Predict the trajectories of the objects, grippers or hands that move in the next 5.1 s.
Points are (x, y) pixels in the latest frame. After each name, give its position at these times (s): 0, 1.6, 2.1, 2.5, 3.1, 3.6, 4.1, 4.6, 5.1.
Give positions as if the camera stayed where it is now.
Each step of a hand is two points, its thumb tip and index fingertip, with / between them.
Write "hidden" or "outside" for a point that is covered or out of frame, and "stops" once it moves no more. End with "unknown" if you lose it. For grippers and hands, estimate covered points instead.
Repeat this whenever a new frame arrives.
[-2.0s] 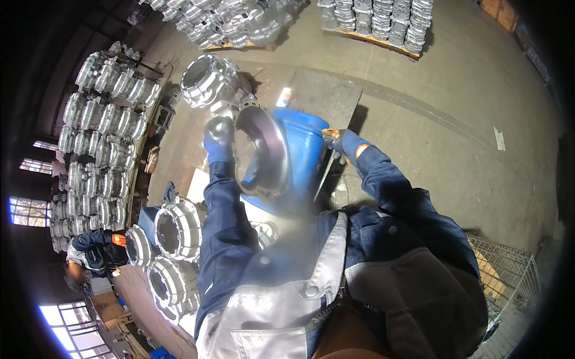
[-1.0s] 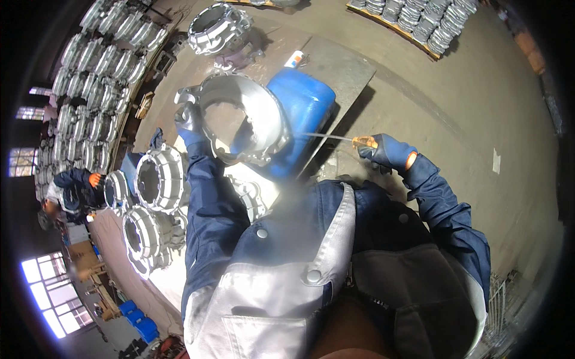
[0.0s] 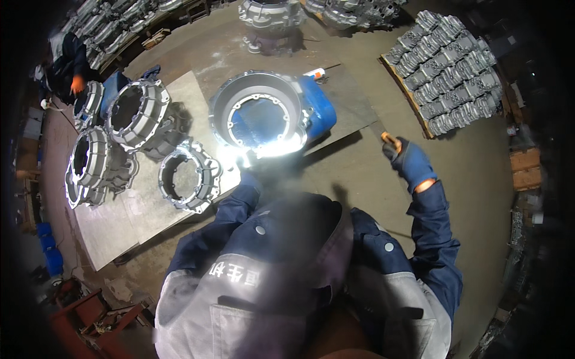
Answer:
silver cast metal housing: (259, 118) (245, 60) outside outside stops
silver cast metal housing: (190, 178) (190, 178) (190, 178) (190, 178) (190, 178) (186, 177) (193, 174) (202, 155) (281, 101)
long file with orange handle: (379, 127) (373, 159) (374, 153) (381, 162) (352, 125) (331, 147) (331, 163) (328, 143) (372, 157)
left hand: (264, 159)/(262, 159) (244, 55)/(237, 57) outside outside (261, 142)/(261, 142) (200, 158)/(200, 160) (201, 153)/(202, 160) (181, 147)/(188, 145) (285, 130)/(281, 118)
right hand: (379, 152)/(384, 147) (375, 176)/(372, 180) (378, 173)/(374, 177) (380, 173)/(377, 178) (362, 152)/(358, 149) (340, 181)/(341, 173) (331, 196)/(334, 191) (332, 175)/(334, 168) (371, 190)/(373, 182)

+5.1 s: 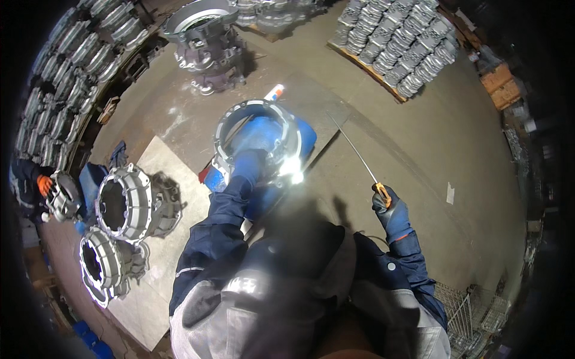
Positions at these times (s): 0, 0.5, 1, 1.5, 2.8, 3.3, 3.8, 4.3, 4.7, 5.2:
silver cast metal housing: (257, 144) (261, 144) (262, 150) (262, 150) (271, 150) (277, 157) (273, 156) stops
long file with orange handle: (365, 165) (306, 135) (313, 131) (322, 191) (353, 200) (339, 202) (338, 203) (333, 191) (326, 201) (334, 212)
left hand: (272, 169)/(264, 158) (275, 172)/(271, 157) (227, 210)/(221, 203) (238, 228)/(237, 226) (267, 171)/(257, 162) (288, 179)/(279, 169) (266, 177)/(260, 169) (265, 172)/(258, 168) (267, 171)/(260, 168) (266, 173)/(264, 169)
right hand: (374, 197)/(374, 188) (319, 156)/(330, 150) (328, 152)/(340, 148) (343, 205)/(349, 199) (361, 224)/(362, 232) (345, 226)/(351, 227) (341, 226)/(340, 224) (335, 211)/(332, 208) (330, 220)/(330, 214) (341, 235)/(345, 233)

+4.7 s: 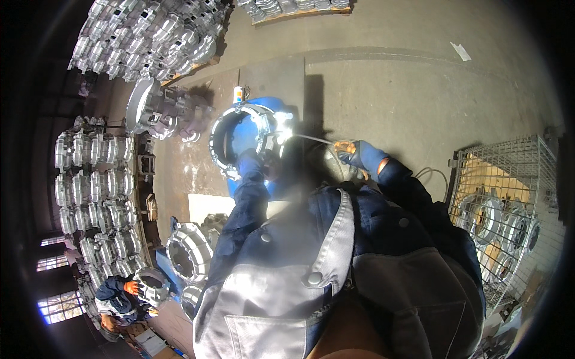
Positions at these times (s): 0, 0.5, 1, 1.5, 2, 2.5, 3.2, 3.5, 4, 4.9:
long file with orange handle: (320, 140) (313, 144) (250, 127) (320, 123) (330, 151) (319, 146) (328, 133) (316, 141) (334, 161) (336, 152)
left hand: (262, 154)/(256, 156) (260, 156)/(257, 155) (235, 179)/(224, 178) (257, 156)/(246, 148) (264, 140)/(260, 141) (252, 150)/(250, 148) (274, 136)/(263, 141) (260, 155)/(250, 149) (274, 144)/(267, 151) (253, 207)/(248, 207)
right hand: (335, 153)/(334, 148) (335, 159)/(343, 154) (269, 132)/(273, 126) (342, 140)/(352, 136) (355, 173)/(351, 167) (344, 156)/(340, 159) (348, 150)/(348, 143) (333, 146)/(332, 139) (357, 174)/(352, 168) (358, 168)/(358, 168)

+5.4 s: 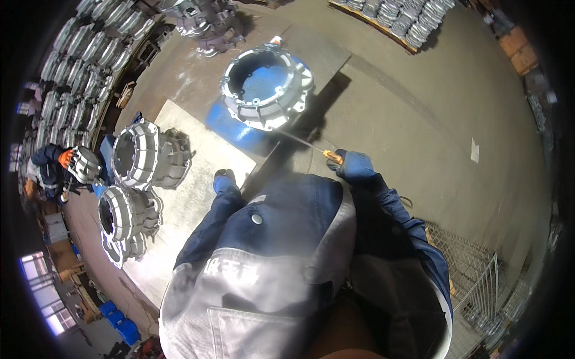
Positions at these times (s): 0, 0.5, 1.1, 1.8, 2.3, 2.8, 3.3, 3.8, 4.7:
silver cast metal housing: (267, 87) (267, 87) (267, 83) (254, 71) (233, 77) (232, 69) (248, 64) (251, 65) (249, 68)
long file with orange handle: (310, 145) (258, 118) (357, 115) (323, 108) (284, 90) (288, 60) (309, 73) (307, 86) (299, 106)
left hand: (225, 172)/(224, 171) (224, 142)/(222, 144) (276, 49)/(280, 50) (240, 53)/(238, 48) (206, 53)/(199, 43) (220, 37)/(211, 18) (249, 29)/(247, 7) (247, 24)/(237, 9) (233, 28)/(234, 25)
right hand: (329, 166)/(336, 158) (277, 114)/(284, 110) (364, 133)/(370, 131) (333, 119)/(335, 119) (303, 97)/(297, 92) (298, 83)/(300, 83) (315, 91)/(319, 89) (319, 100)/(322, 95) (325, 134)/(319, 126)

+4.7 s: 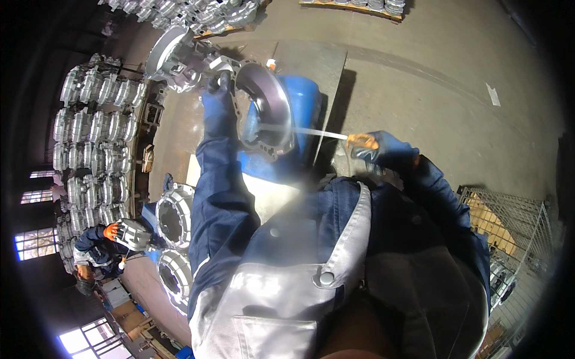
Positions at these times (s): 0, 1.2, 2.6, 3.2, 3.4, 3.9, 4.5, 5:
long file with orange handle: (323, 134) (305, 127) (310, 97) (301, 96) (301, 97) (307, 97) (295, 79) (313, 75)
left hand: (226, 76)/(225, 72) (225, 74)/(227, 72) (229, 74)/(227, 68) (230, 73)/(226, 67) (230, 73)/(227, 66) (230, 71)/(228, 65) (241, 74)/(231, 67) (239, 73)/(227, 68)
right hand: (357, 153)/(349, 146) (333, 154)/(332, 143) (326, 121)/(328, 115) (326, 118)/(326, 112) (324, 122)/(327, 117) (324, 122)/(326, 116) (320, 102)/(323, 98) (325, 94)/(329, 97)

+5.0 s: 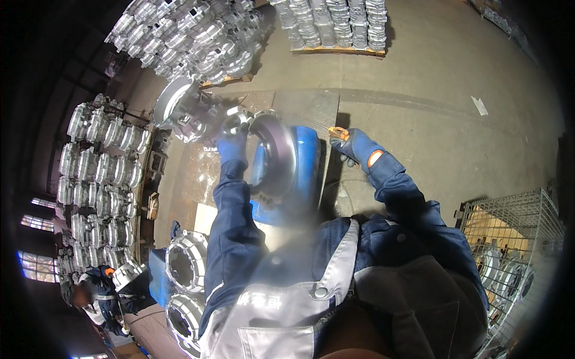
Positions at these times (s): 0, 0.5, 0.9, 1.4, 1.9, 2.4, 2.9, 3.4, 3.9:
long file with orange handle: (313, 123) (306, 127) (311, 126) (311, 127) (311, 132) (317, 135) stops
right hand: (325, 139)/(328, 142) (324, 142)/(325, 137) (322, 141)/(326, 140) (328, 147)/(328, 141) (332, 160)/(325, 141) (330, 147)/(330, 149) (330, 152)/(333, 152) (339, 171)/(332, 152) (335, 153)/(336, 147)

